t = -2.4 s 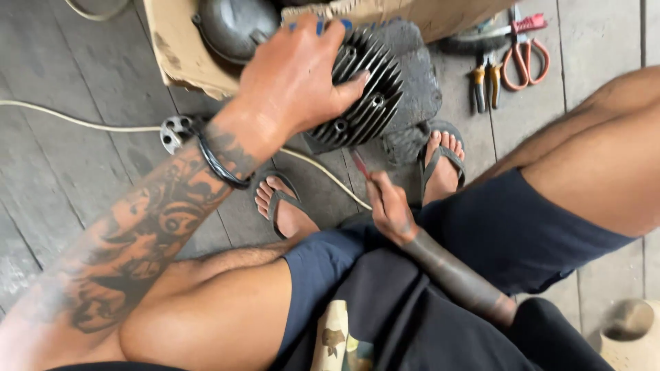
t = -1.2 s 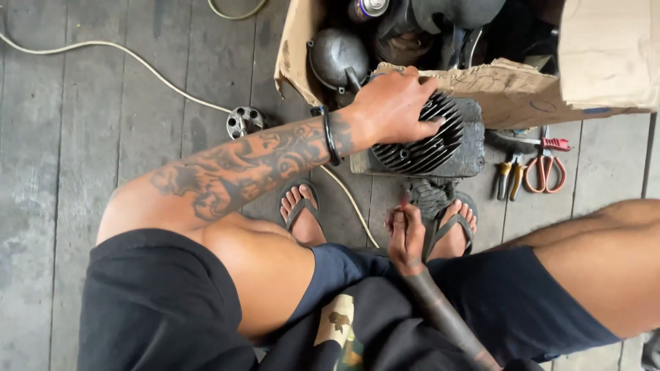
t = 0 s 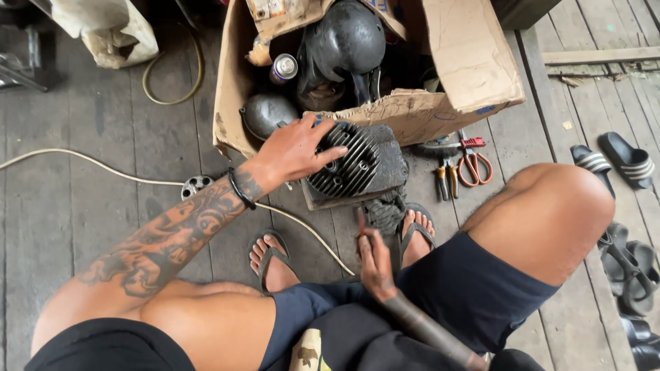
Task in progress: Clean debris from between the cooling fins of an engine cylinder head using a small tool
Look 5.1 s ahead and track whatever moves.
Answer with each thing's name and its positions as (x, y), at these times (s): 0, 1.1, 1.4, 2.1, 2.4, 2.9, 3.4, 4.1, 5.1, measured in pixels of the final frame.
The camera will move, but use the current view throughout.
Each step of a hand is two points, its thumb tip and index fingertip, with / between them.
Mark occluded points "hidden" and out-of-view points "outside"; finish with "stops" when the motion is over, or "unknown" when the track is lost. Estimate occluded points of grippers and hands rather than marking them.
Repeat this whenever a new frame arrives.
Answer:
red-handled toothbrush: (362, 227) (379, 132) (354, 112) (354, 111) (359, 104) (393, 72) (367, 115) (381, 109) (421, 129)
black finned cylinder head: (340, 160) (340, 157) (345, 166) (345, 163) (344, 163) (346, 160) (345, 160) (339, 160) (375, 145)
left hand: (345, 150)/(330, 126) (325, 194)/(330, 125) (346, 202)/(342, 133) (340, 197)/(339, 130) (340, 198)/(340, 129) (337, 196)/(344, 123) (339, 199)/(342, 123) (342, 203)/(339, 129) (345, 202)/(346, 128)
right hand: (364, 236)/(355, 235) (358, 142)/(355, 143) (349, 140)/(353, 137) (354, 132)/(342, 132) (359, 124)/(347, 126) (378, 105)/(379, 103) (362, 135)/(362, 138) (372, 124)/(369, 122) (416, 125)/(414, 127)

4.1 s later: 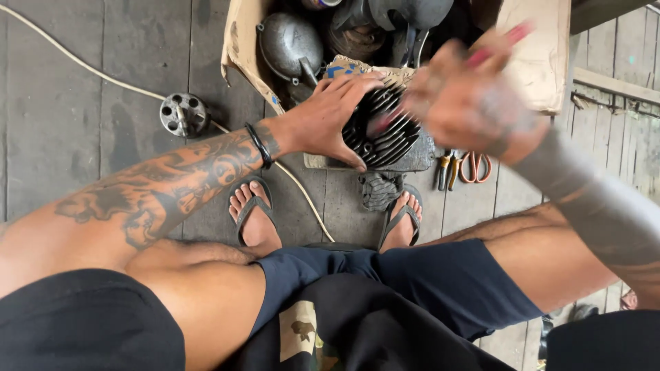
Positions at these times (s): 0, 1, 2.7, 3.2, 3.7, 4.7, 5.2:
red-handled toothbrush: (449, 78) (469, 113) outside (585, 4) (551, 9) (435, 127) (472, 86)
black finned cylinder head: (379, 126) (429, 122) (422, 177) (422, 177) (422, 177) (393, 147) (391, 146)
right hand: (429, 94)/(428, 90) (466, 106)/(462, 108) (620, 6)/(607, 12) (589, 19)/(578, 24) (565, 22)/(563, 23) (438, 122)/(449, 112) (457, 99)/(464, 92)

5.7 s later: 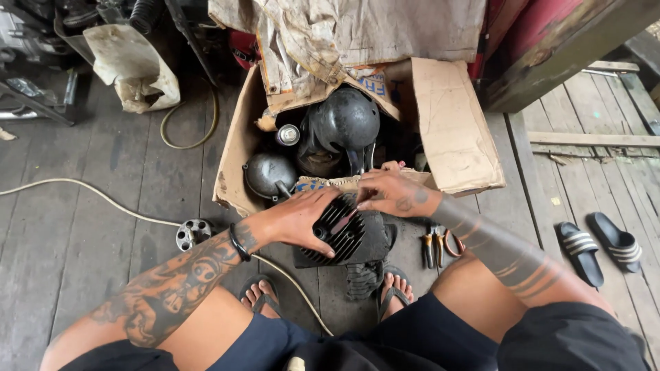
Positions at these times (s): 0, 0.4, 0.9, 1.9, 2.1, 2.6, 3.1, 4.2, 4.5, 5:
red-handled toothbrush: (361, 202) (363, 199) (366, 201) (360, 212) (381, 192) (372, 217) (380, 192) (359, 209) (364, 205) (376, 185)
right hand: (361, 204)/(364, 202) (362, 204)/(365, 200) (366, 205)/(369, 201) (363, 212)/(363, 209) (377, 200)/(377, 197) (370, 219)/(371, 215) (376, 198)/(378, 193) (361, 210)/(357, 206) (366, 206)/(367, 202) (370, 195)/(372, 194)

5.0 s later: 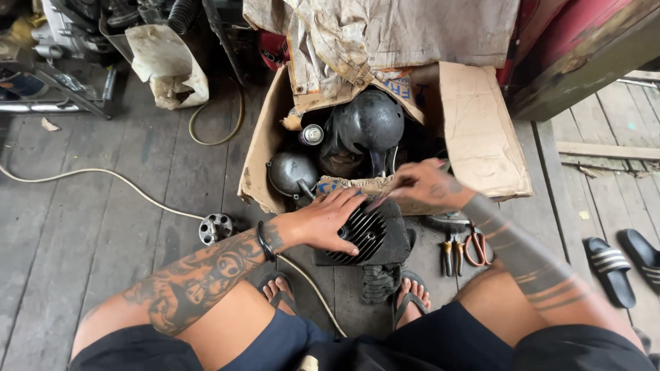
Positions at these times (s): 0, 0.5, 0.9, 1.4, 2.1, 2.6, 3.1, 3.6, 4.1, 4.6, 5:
red-handled toothbrush: (398, 188) (391, 200) (377, 210) (405, 184) (403, 190) (382, 214) (405, 194) (378, 210) (400, 186) (382, 200) (399, 187)
right hand: (392, 197)/(394, 196) (388, 203)/(389, 200) (381, 209)/(383, 208) (392, 194)/(398, 190) (394, 200)/(392, 195) (383, 215)/(383, 214) (395, 204)/(397, 202) (377, 213)/(374, 211) (393, 196)/(391, 190) (381, 207)/(381, 203) (390, 198)/(393, 192)

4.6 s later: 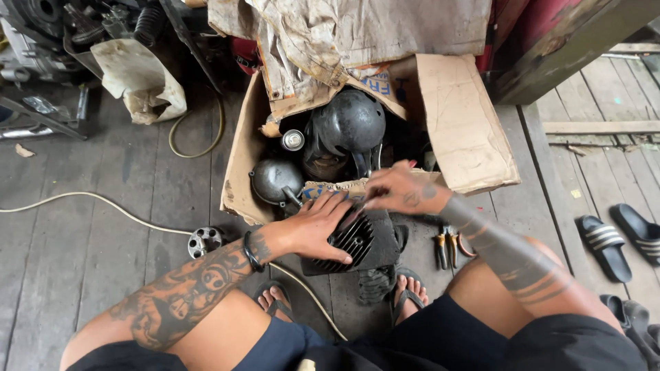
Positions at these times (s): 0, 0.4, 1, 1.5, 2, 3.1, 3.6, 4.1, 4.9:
red-handled toothbrush: (369, 200) (385, 186) (382, 191) (376, 210) (390, 185) (398, 181) (367, 216) (391, 186) (370, 215)
right hand: (369, 207)/(369, 203) (377, 197)/(379, 191) (375, 199)/(374, 195) (376, 211)/(376, 205) (380, 199)/(383, 194) (389, 196)/(392, 187) (368, 218)/(360, 210) (381, 201)/(384, 194) (369, 214)/(367, 210)

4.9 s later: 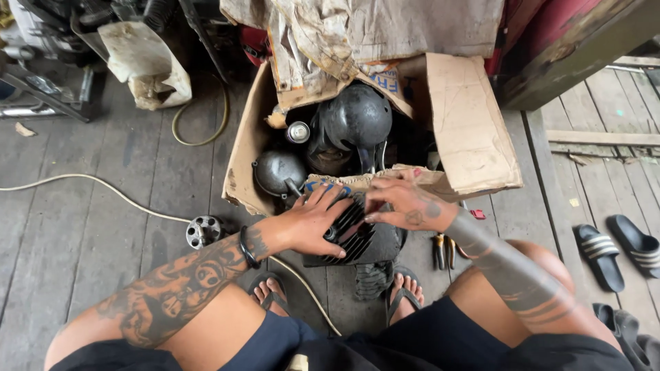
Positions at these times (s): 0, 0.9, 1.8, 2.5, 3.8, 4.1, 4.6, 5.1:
red-handled toothbrush: (373, 214) (394, 178) (393, 185) (398, 180) (396, 178) (394, 183) (377, 216) (409, 179)
left hand: (343, 254)/(349, 201) (343, 252)/(348, 203) (343, 251)/(348, 201) (344, 248)/(349, 203) (342, 248)/(347, 201) (342, 250)/(347, 202) (344, 244)/(352, 203) (342, 241)/(351, 201)
right hand: (372, 213)/(370, 209) (384, 191)/(387, 186) (380, 194)/(383, 189) (383, 194)/(387, 185) (384, 196)/(386, 189) (383, 199)/(384, 191) (378, 216)/(376, 210) (391, 197)/(397, 189)

